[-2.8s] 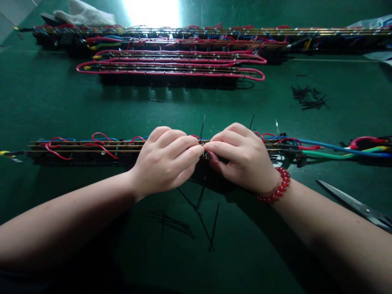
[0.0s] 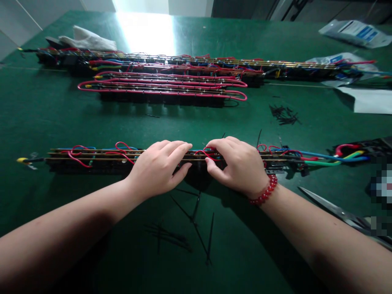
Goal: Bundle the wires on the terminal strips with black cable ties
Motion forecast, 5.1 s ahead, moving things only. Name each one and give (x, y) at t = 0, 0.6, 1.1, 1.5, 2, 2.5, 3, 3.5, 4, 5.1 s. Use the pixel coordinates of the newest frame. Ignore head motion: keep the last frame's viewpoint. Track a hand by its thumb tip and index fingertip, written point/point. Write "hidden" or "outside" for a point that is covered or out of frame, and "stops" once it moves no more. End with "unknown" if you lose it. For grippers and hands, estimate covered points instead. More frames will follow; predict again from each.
long black terminal strip with brass rails and looped wires: (184, 159) (183, 160) (183, 158) (185, 159) (192, 161) (195, 165) (196, 167) (196, 168) (191, 161) (190, 161)
black cable tie: (186, 192) (186, 192) (186, 192) (186, 192) (186, 192) (186, 192) (186, 192) (186, 192) (186, 192) (198, 184)
left hand: (188, 162)/(191, 147) (189, 162)/(191, 148) (178, 161)/(192, 151) (183, 159)/(177, 142) (191, 165)/(178, 153) (191, 169)/(184, 160) (191, 170)/(185, 159) (189, 170)/(186, 161) (187, 162)/(180, 154) (197, 181)/(194, 180)
right hand: (207, 158)/(207, 150) (209, 154)/(208, 143) (197, 164)/(196, 148) (204, 158)/(205, 152) (204, 159)/(213, 155) (200, 163)/(205, 157) (201, 165)/(209, 162) (201, 165)/(211, 165) (200, 162)/(200, 152) (202, 165)/(197, 154)

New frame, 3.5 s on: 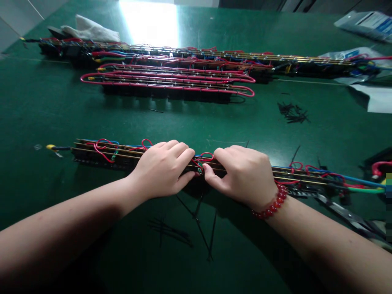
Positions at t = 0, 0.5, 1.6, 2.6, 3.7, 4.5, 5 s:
long black terminal strip with brass rails and looped wires: (200, 166) (195, 158) stops
black cable tie: (189, 189) (189, 189) (202, 182) (202, 164) (209, 153) (210, 155) (203, 156)
left hand: (193, 167)/(190, 158) (191, 159)/(184, 151) (201, 178)/(198, 177) (196, 167)/(195, 167) (191, 153)/(183, 158) (186, 148)/(189, 142) (186, 147)/(188, 143)
right hand: (205, 163)/(215, 163) (204, 160)/(205, 149) (206, 163)/(201, 152) (211, 166)/(206, 166) (229, 159)/(229, 159) (229, 164)/(224, 165) (209, 163)/(206, 163)

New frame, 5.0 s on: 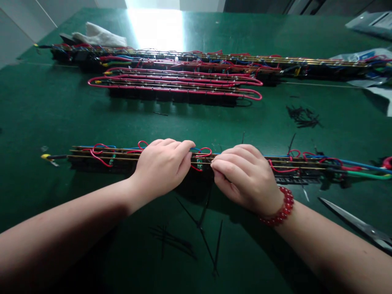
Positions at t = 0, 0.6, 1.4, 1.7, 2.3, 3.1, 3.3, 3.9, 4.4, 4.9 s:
black cable tie: (207, 162) (213, 161) (209, 160) (208, 161) (204, 160) (202, 157) (201, 148) (207, 154) (207, 154) (210, 155)
left hand: (189, 152)/(192, 148) (190, 153)/(192, 151) (190, 153)/(192, 151) (190, 153)/(192, 150) (189, 152)/(191, 150) (186, 152)/(195, 147) (187, 154)/(200, 141) (197, 164)/(206, 150) stops
right hand: (214, 169)/(211, 170) (228, 168)/(226, 167) (222, 167)/(220, 168) (222, 168)/(216, 168) (212, 167)/(208, 167) (211, 164)/(205, 165) (211, 163)/(206, 165) (214, 162)/(209, 162) (214, 161)/(219, 165) (214, 161)/(216, 164)

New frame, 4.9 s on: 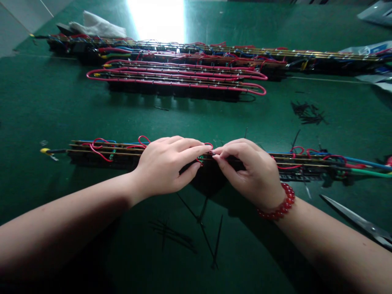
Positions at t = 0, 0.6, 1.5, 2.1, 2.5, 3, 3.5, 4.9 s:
left hand: (200, 161)/(210, 148) (199, 163)/(211, 148) (198, 165)/(210, 149) (202, 167)/(212, 156) (202, 168)/(211, 154) (202, 169)/(210, 155) (202, 168)/(212, 156) (202, 163)/(210, 152)
right hand: (217, 156)/(218, 159) (216, 155)/(215, 157) (217, 155)/(210, 152) (217, 156)/(204, 151) (216, 155)/(210, 153) (217, 155)/(213, 153) (217, 155)/(212, 154) (222, 156)/(217, 158)

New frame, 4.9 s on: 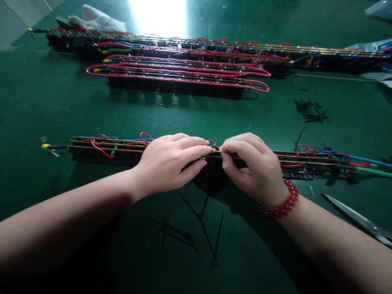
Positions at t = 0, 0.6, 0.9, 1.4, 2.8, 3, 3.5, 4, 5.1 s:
black cable tie: (217, 149) (218, 149) (217, 150) (215, 143) (202, 148) (202, 148) (203, 149) (202, 148) (203, 144)
left hand: (204, 160)/(212, 149) (205, 162)/(214, 151) (206, 161)/(211, 150) (204, 159)/(213, 143) (198, 148)/(198, 152) (197, 149)/(198, 152) (197, 148)/(199, 153) (198, 146)/(199, 151) (198, 146)/(200, 144)
right hand: (224, 152)/(220, 155) (223, 154)/(219, 155) (224, 154)/(220, 156) (222, 152)/(218, 150) (215, 159)/(203, 150) (215, 159)/(202, 150) (215, 159)/(203, 150) (215, 160)/(203, 152) (217, 160)/(201, 148)

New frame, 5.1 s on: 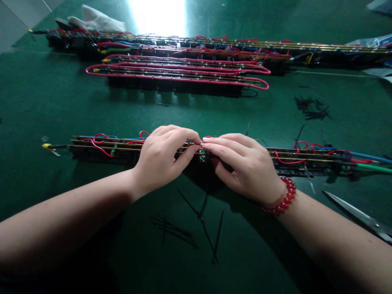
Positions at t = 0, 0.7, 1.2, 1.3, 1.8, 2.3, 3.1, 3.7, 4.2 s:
black cable tie: (202, 143) (203, 136) (203, 136) (203, 135) (203, 136) (205, 134) (202, 134) (200, 134) (201, 142)
left hand: (197, 145)/(199, 143) (200, 148)/(200, 145) (199, 148)/(200, 145) (199, 149)/(200, 145) (198, 148)/(202, 135) (199, 148)/(203, 141) (199, 148)/(198, 145) (197, 149)/(203, 139) (197, 143)/(199, 143)
right hand: (216, 159)/(200, 147) (213, 155)/(207, 143) (213, 155)/(206, 142) (213, 156)/(207, 141) (212, 163)/(204, 136) (212, 159)/(206, 148) (211, 161)/(203, 145) stops

